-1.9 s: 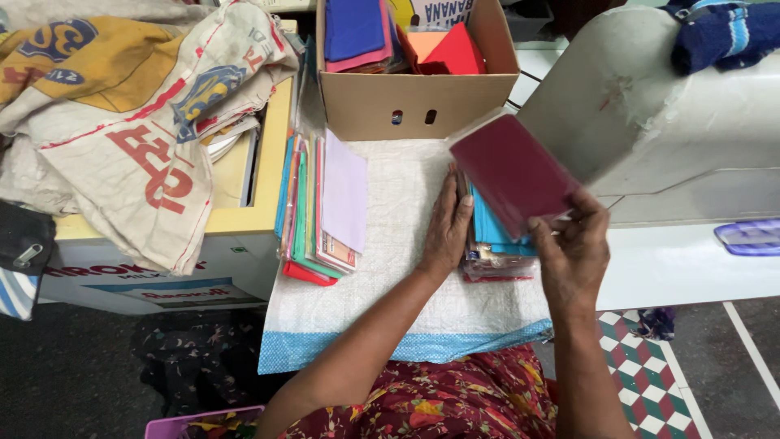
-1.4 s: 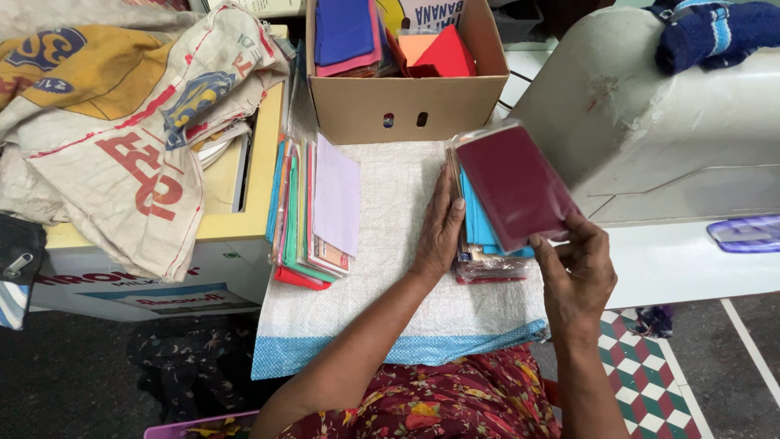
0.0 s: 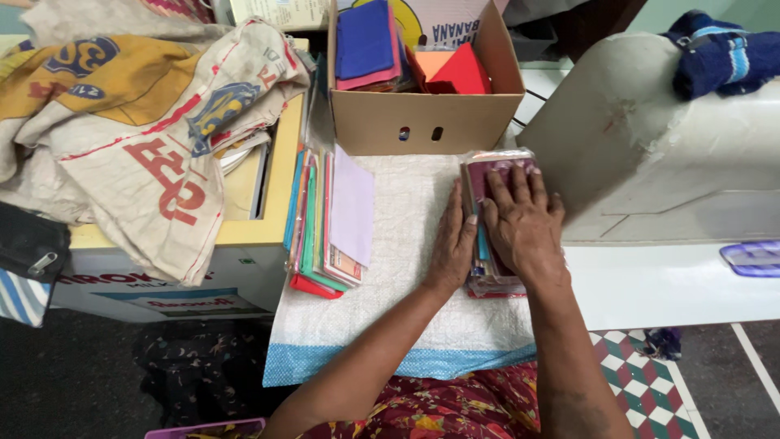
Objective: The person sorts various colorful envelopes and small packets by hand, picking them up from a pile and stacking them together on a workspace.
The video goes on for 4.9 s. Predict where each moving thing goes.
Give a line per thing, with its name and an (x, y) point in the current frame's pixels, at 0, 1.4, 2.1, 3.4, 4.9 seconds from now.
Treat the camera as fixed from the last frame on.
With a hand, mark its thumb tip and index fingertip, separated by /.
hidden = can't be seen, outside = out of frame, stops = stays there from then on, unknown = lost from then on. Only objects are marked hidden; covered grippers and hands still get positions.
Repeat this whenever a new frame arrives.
lavender packet: (352, 207) (352, 207) (365, 203) (371, 213) (366, 220)
right hand: (485, 202)/(493, 170) (345, 257)/(344, 207) (364, 266)/(361, 212) (411, 210)/(408, 199) (375, 241)/(388, 182)

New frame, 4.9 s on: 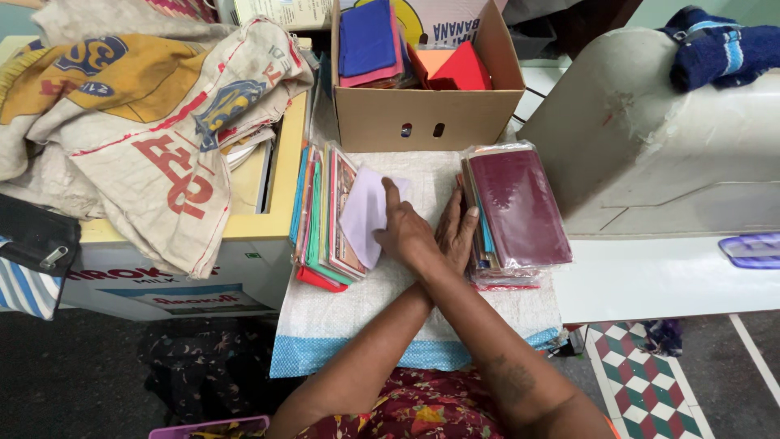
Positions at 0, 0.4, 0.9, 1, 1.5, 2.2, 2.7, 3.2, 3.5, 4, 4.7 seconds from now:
lavender packet: (369, 213) (381, 204) (519, 188) (522, 198) (522, 200) (516, 200) (523, 199) (523, 199) (523, 199) (523, 199) hidden
coral-red packet: hidden hidden (348, 211) (348, 211) (348, 211) (348, 211) (348, 211) (349, 206) (361, 202) (416, 187) (523, 196)
left hand: (473, 211)/(455, 190) (471, 218)/(457, 192) (473, 209)/(460, 182) (475, 208)/(459, 179) (475, 209)/(459, 177) (476, 211)/(458, 177) (461, 209)/(466, 187) (477, 207)/(459, 177) (476, 208)/(460, 180) (484, 237)/(472, 210) (477, 211)/(461, 175)
right hand: (378, 235)/(391, 177) (407, 197)/(414, 164) (556, 187)/(555, 158) (562, 196)/(555, 170) (565, 203)/(553, 175) (489, 194)/(500, 164) (380, 225)/(365, 199) (334, 238)/(332, 217) (348, 232)/(362, 214) (459, 200)/(452, 160) (567, 197)/(568, 181)

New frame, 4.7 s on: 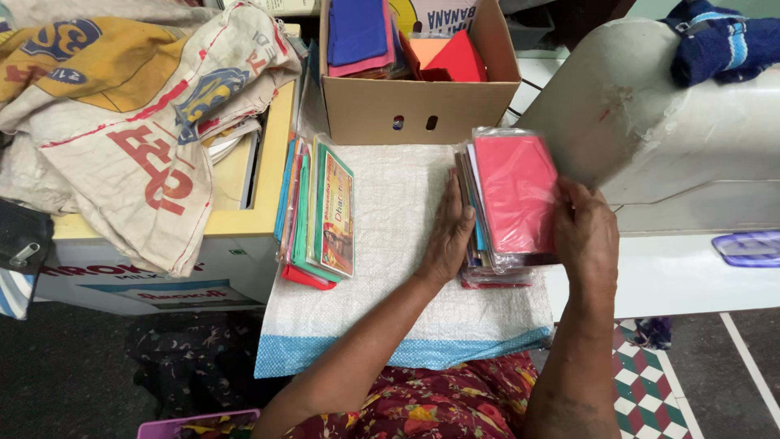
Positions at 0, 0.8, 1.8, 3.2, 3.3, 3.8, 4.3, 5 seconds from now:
green plastic-wrapped packet: (335, 211) (335, 211) (339, 208) (469, 163) (511, 177) (513, 191) (512, 192) (522, 191)
left hand: (469, 209)/(453, 171) (472, 210)/(456, 173) (475, 206)/(454, 173) (476, 214)/(472, 193) (470, 209)/(457, 176) (477, 215)/(453, 172) (482, 221)/(456, 174) (450, 207)/(457, 177)
right hand: (561, 195)/(563, 178) (481, 183)/(496, 152) (323, 238)/(342, 188) (507, 197)/(518, 139) (546, 198)/(556, 142) (554, 207)/(553, 183) (515, 181)/(534, 150) (372, 216)/(371, 191)

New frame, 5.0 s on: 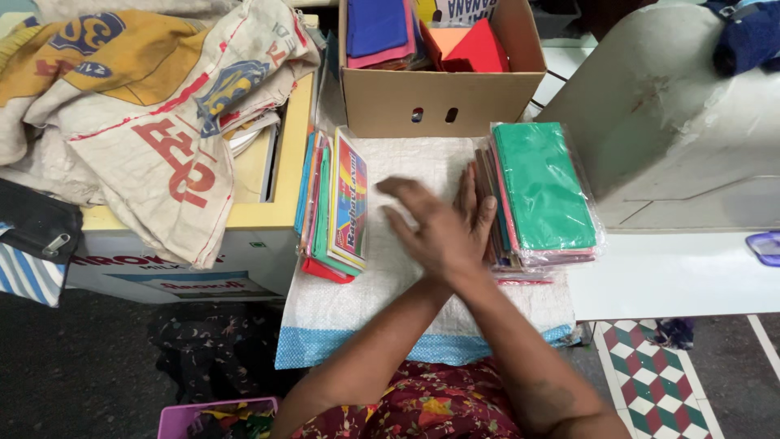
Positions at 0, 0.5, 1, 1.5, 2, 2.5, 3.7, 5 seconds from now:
yellow packet: (349, 199) (349, 200) (390, 200) (549, 164) (540, 188) (537, 188) (542, 189) hidden
rust-orange packet: hidden hidden (344, 207) (344, 207) (344, 207) (344, 207) (342, 207) (542, 185)
left hand: (469, 203)/(475, 172) (493, 202)/(469, 169) (492, 206)/(467, 171) (488, 200)/(472, 166) (489, 206)/(469, 167) (492, 208)/(470, 168) (481, 199)/(465, 169) (486, 204)/(469, 169)
right hand: (390, 210)/(389, 186) (345, 219)/(360, 183) (408, 205)/(415, 163) (587, 175)/(600, 144) (584, 189)/(583, 172) (550, 190)/(554, 162) (320, 241)/(345, 183) (591, 199)/(595, 180)

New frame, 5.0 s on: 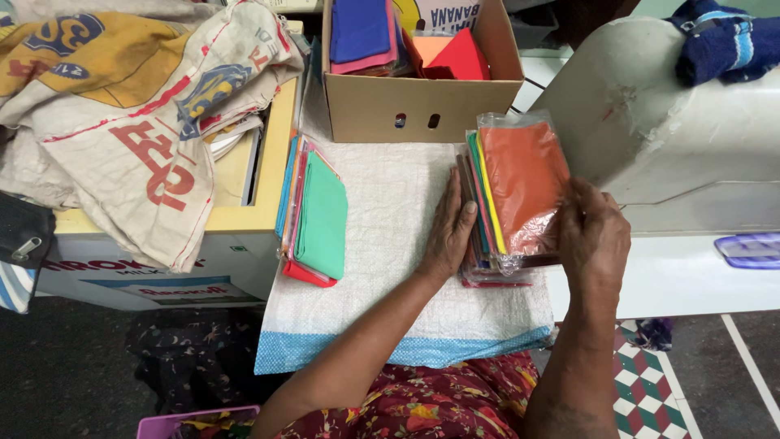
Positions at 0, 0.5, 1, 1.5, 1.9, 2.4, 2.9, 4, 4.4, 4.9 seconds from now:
mint-green folded cloth: (322, 216) (322, 216) (322, 202) (367, 219) (417, 183) (529, 187) (529, 187) (522, 189) (526, 200) (526, 200)
left hand: (472, 204)/(455, 169) (472, 204)/(454, 170) (471, 203)/(455, 171) (474, 206)/(454, 173) (475, 212)/(457, 180) (475, 203)/(456, 168) (475, 205)/(457, 167) (482, 212)/(459, 166) (478, 221)/(464, 183) (473, 204)/(453, 173)
right hand: (573, 199)/(576, 181) (528, 203)/(542, 175) (295, 245)/(299, 213) (356, 228)/(387, 184) (444, 200)/(460, 139) (559, 190)/(582, 154) (545, 193)/(568, 168) (506, 212)/(509, 179) (390, 239)/(388, 206) (309, 280)/(316, 206)

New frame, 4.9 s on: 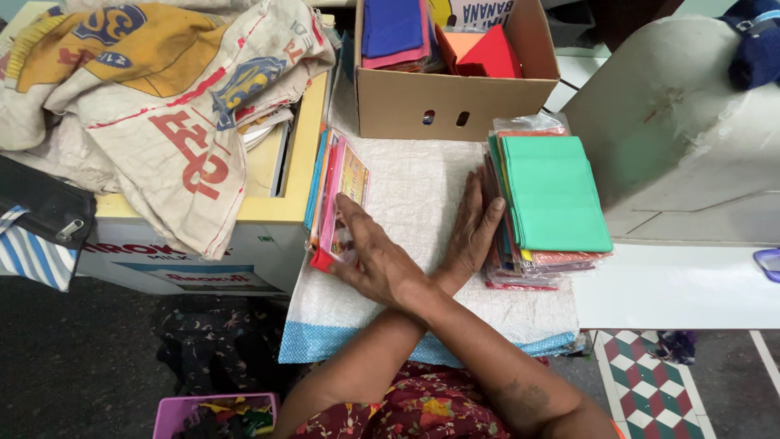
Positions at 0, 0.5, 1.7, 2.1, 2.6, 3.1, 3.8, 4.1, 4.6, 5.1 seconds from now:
bright pink packet: (349, 198) (365, 190) (401, 192) (395, 193) (387, 192) (481, 141) (553, 182) (551, 185) (554, 186) (562, 183)
left hand: (498, 201)/(477, 170) (498, 204)/(478, 173) (505, 211)/(484, 177) (503, 207)/(480, 174) (492, 196)/(477, 167) (491, 204)/(486, 188) (495, 197)/(479, 164) stops
right hand: (333, 269)/(342, 197) (377, 237)/(380, 180) (414, 204)/(426, 177) (394, 218)/(419, 190) (394, 220)/(405, 175) (526, 187)/(528, 140) (610, 213)/(596, 184) (606, 213)/(597, 186) (525, 171)/(544, 139) (485, 179)/(497, 150)

